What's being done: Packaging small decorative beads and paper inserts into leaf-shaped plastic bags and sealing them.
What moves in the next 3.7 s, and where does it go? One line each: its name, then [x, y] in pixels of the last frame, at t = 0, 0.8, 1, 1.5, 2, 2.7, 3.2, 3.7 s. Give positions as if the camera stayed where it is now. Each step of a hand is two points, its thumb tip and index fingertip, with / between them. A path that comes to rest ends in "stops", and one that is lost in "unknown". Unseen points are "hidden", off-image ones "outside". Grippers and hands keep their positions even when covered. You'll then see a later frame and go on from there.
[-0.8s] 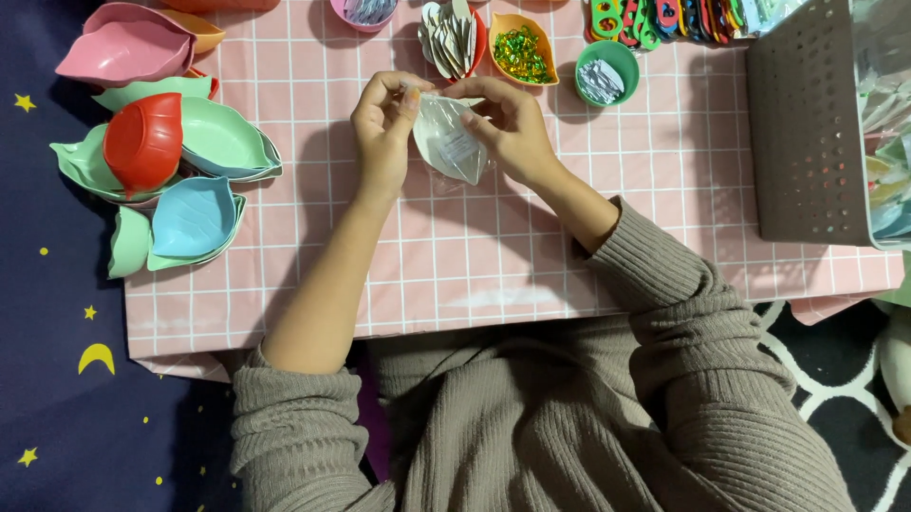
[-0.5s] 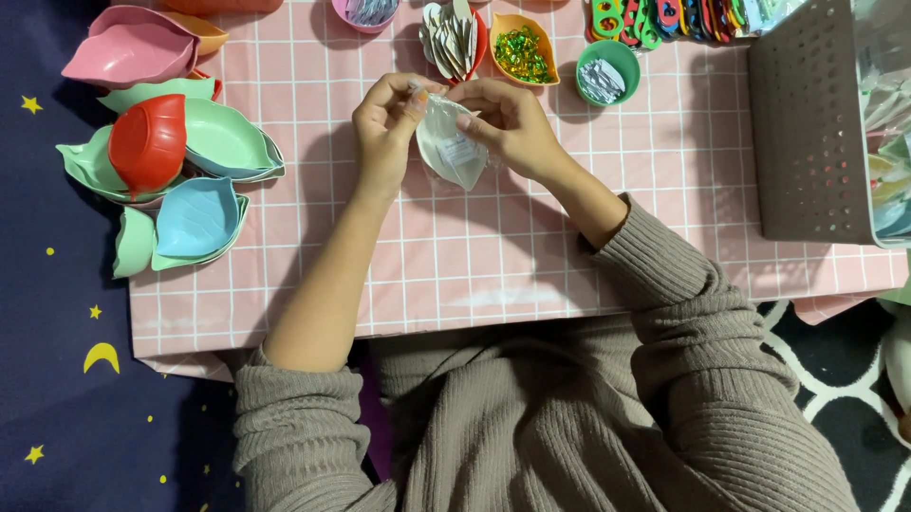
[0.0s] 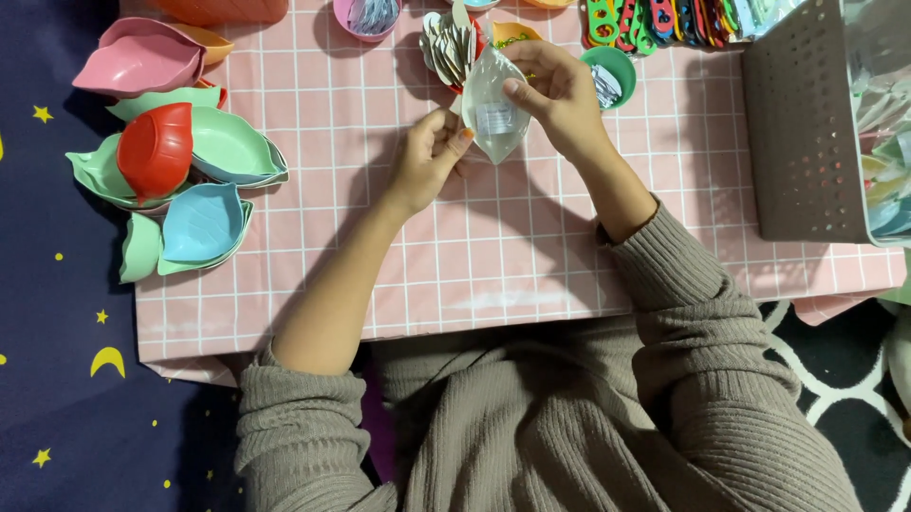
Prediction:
white leaf-shaped dish in clear bag: [494, 107] [696, 24] [707, 22] [756, 172] outside [899, 138] outside outside
left hand: [471, 132]/[463, 134] [478, 148]/[460, 162] [479, 148]/[461, 163] [478, 155]/[464, 166] [480, 160]/[473, 166] [479, 158]/[472, 165] [461, 146]/[455, 145] [420, 117]/[419, 116]
right hand: [500, 84]/[501, 58] outside outside/[776, 4] [775, 156]/[791, 122] outside outside [610, 203]/[613, 172] [485, 203]/[492, 134]

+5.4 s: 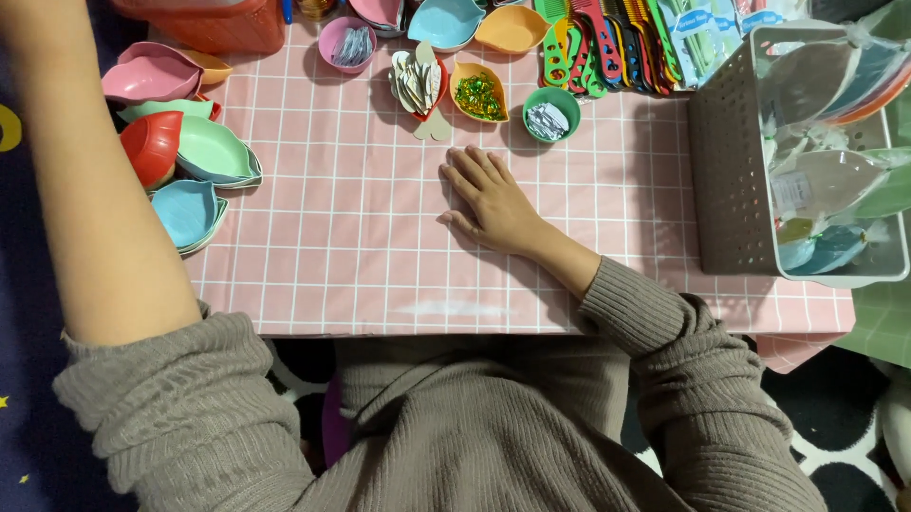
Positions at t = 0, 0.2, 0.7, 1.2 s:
left hand: [245, 7]/outside [294, 32]/[283, 19] [459, 196]/[453, 150] [448, 158]/[437, 148]
right hand: [443, 218]/[442, 166] [443, 216]/[442, 165] [483, 164]/[456, 167] [485, 159]/[482, 163]

